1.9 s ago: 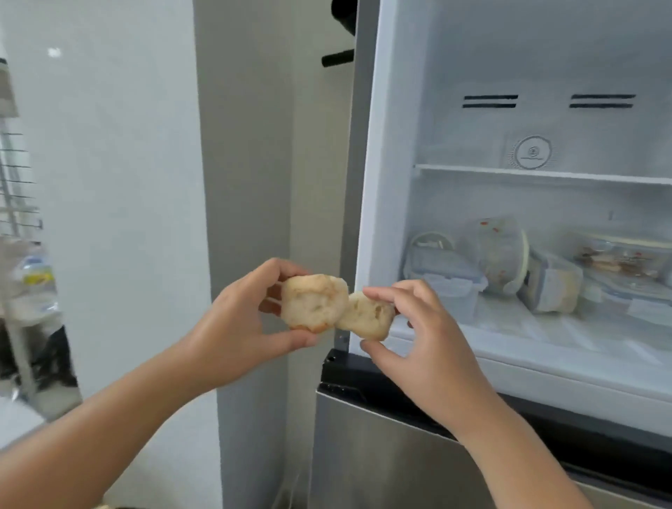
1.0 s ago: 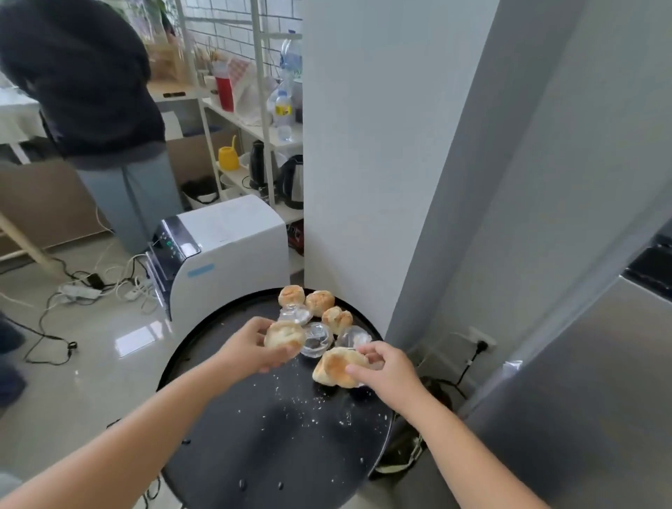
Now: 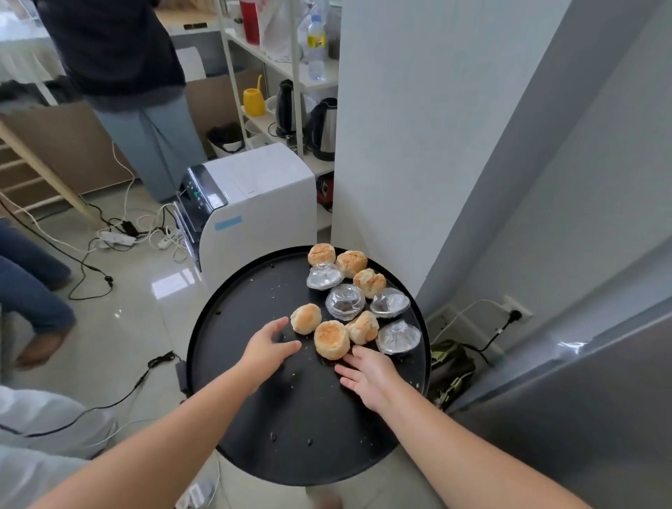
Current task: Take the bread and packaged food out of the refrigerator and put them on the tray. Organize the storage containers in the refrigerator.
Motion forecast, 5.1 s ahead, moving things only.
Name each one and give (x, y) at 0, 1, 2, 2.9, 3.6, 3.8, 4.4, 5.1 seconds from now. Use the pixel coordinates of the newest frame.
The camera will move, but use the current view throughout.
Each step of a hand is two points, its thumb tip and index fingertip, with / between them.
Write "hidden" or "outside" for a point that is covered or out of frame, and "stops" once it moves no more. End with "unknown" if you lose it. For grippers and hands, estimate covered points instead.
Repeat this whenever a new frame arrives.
left hand: (298, 345)/(286, 317) (622, 290)/(578, 287) unknown
right hand: (354, 352)/(350, 351) (614, 320)/(615, 269) unknown

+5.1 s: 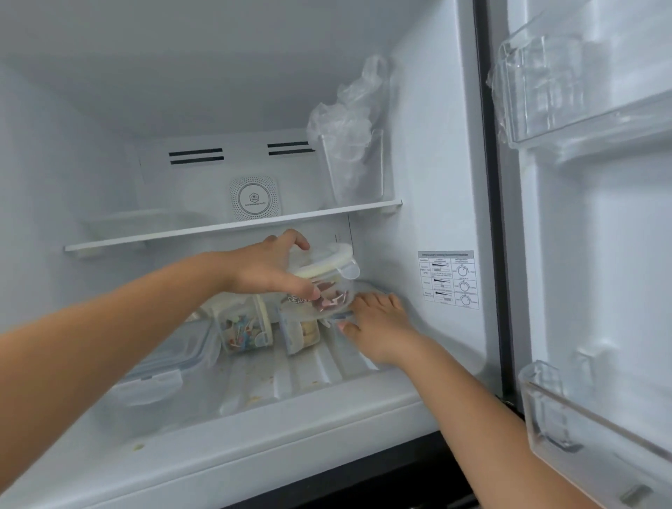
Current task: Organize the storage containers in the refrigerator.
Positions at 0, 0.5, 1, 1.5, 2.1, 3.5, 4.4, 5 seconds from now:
round Peanuts container with clip lid: (318, 281) (266, 377) (263, 377) (263, 377) (263, 377) (263, 377) (263, 377) (264, 382)
clear rectangular container with blue-trimmed lid: (163, 373) (163, 373) (163, 373) (172, 370) (153, 363) (267, 268) (355, 283) (341, 284)
left hand: (319, 296)/(311, 252) (255, 408)/(272, 332) (216, 303)/(223, 285) (172, 417)/(195, 335) (158, 356)/(174, 321) (263, 311)/(241, 227) (349, 302)/(343, 262) (304, 350)/(299, 325)
right hand: (341, 317)/(345, 297) (340, 317)/(342, 295) (340, 318)/(341, 294) (339, 315)/(342, 294) (204, 323)/(210, 280) (297, 296)/(297, 223) (367, 317)/(374, 251) (353, 301)/(350, 254)

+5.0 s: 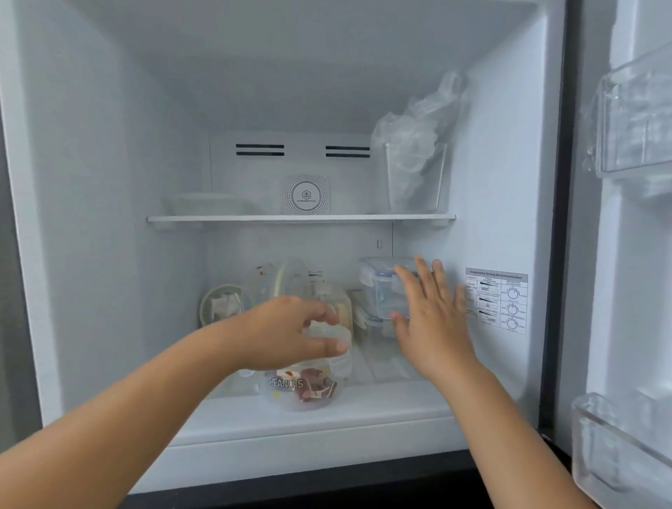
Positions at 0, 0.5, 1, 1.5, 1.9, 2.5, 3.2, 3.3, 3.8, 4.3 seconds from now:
round Peanuts container with clip lid: (301, 369) (292, 370) (260, 373) (258, 364) stops
clear rectangular container with blue-trimmed lid: (391, 288) (367, 284) (325, 272) (300, 275) stops
small clip-lid container of yellow food: (334, 304) (334, 304) (334, 304) (317, 309) (323, 316) (337, 275) (384, 250) (385, 249) (400, 248) (400, 246)
left hand: (347, 345)/(341, 321) (324, 349)/(321, 330) (285, 367)/(286, 334) (280, 396)/(274, 336) (282, 388)/(277, 335) (280, 386)/(273, 338) stops
right hand: (394, 307)/(397, 261) (387, 302)/(401, 256) (363, 299)/(384, 256) (305, 315)/(316, 280) (315, 315)/(326, 288) (356, 241)/(356, 238) (423, 238)/(417, 235) (421, 235)/(413, 235) (412, 222)/(412, 235) (381, 269)/(412, 236)

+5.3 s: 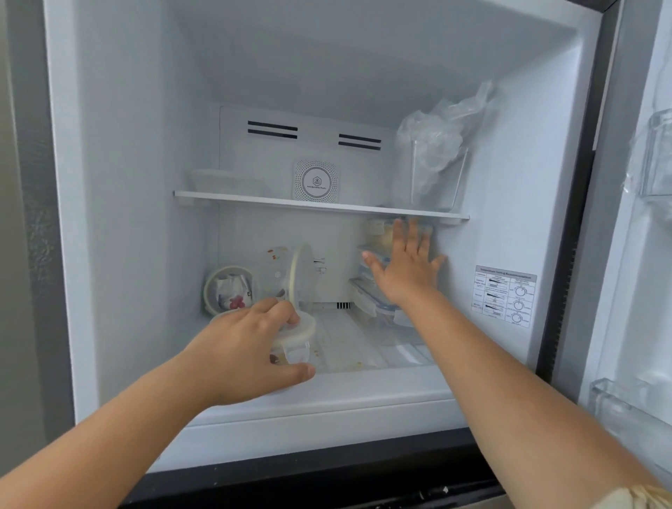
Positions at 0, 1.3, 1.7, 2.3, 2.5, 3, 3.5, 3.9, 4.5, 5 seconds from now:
round Peanuts container with clip lid: (284, 342) (324, 354) (336, 362) (334, 354) (330, 358) (331, 358) (329, 364) (328, 365) (331, 358) (328, 358)
left hand: (317, 364)/(302, 317) (339, 388)/(348, 327) (350, 391)/(361, 337) (334, 389)/(340, 330) (336, 381)/(340, 329) (329, 372)/(342, 334) (297, 401)/(333, 341) (300, 399)/(333, 341) (332, 391)/(345, 332) (336, 384)/(342, 331)
right hand: (367, 250)/(401, 219) (325, 337)/(316, 303) (337, 342)/(324, 318) (344, 353)/(326, 318) (341, 354)/(326, 318) (368, 364)/(335, 322) (372, 373)/(343, 324) (371, 371)/(342, 324) (352, 372)/(327, 320) (337, 379)/(320, 318)

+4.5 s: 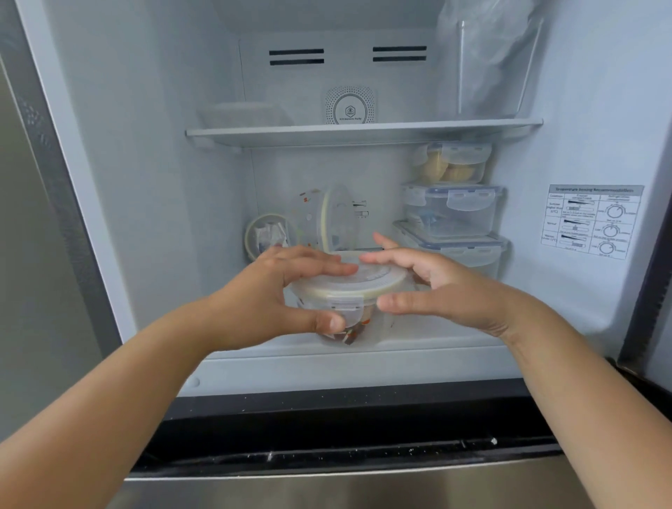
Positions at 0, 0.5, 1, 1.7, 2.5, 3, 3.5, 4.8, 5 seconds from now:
round Peanuts container with clip lid: (352, 296) (350, 296) (353, 294) (366, 292) (363, 287) (365, 285) (366, 285) (368, 291) (367, 294)
left hand: (348, 328)/(368, 267) (355, 322)/(366, 267) (316, 271)/(356, 267) (341, 318)/(361, 272) (364, 313)/(370, 271) (367, 310)/(372, 268) (353, 295)/(376, 267) (362, 311)/(364, 282) (359, 310)/(362, 280)
right hand: (375, 310)/(352, 257) (357, 317)/(346, 256) (385, 297)/(365, 261) (369, 298)/(373, 260) (362, 313)/(372, 257) (363, 307)/(372, 260) (373, 308)/(364, 255) (376, 325)/(372, 256) (375, 321)/(374, 259)

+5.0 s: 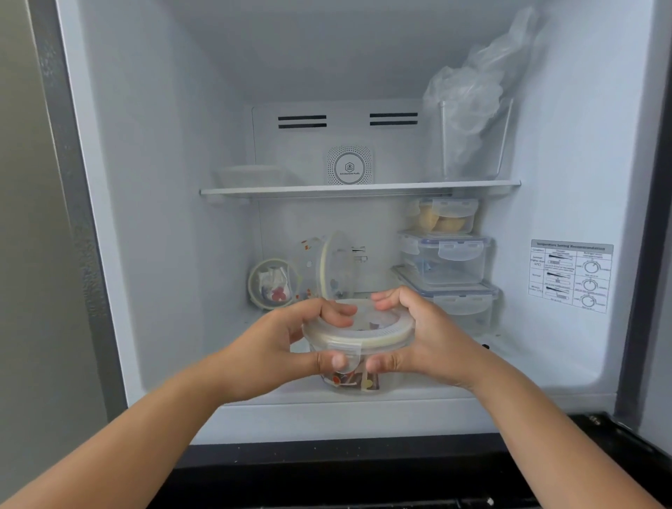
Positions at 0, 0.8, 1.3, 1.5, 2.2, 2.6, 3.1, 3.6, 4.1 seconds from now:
round Peanuts container with clip lid: (359, 343) (359, 343) (357, 342) (355, 341) (365, 339) (364, 337) (363, 338) (361, 334) (374, 341)
left hand: (350, 360)/(354, 330) (357, 368)/(364, 318) (353, 360)/(357, 319) (358, 361)/(363, 319) (323, 339)/(352, 317) (350, 360)/(351, 320) (345, 354)/(348, 318) (361, 354)/(353, 311) (325, 355)/(373, 324)
right hand: (365, 372)/(367, 308) (353, 382)/(357, 308) (357, 374)/(361, 312) (357, 367)/(357, 311) (367, 332)/(377, 312) (358, 365)/(374, 311) (358, 357)/(375, 309) (370, 345)/(356, 307) (377, 337)/(390, 322)

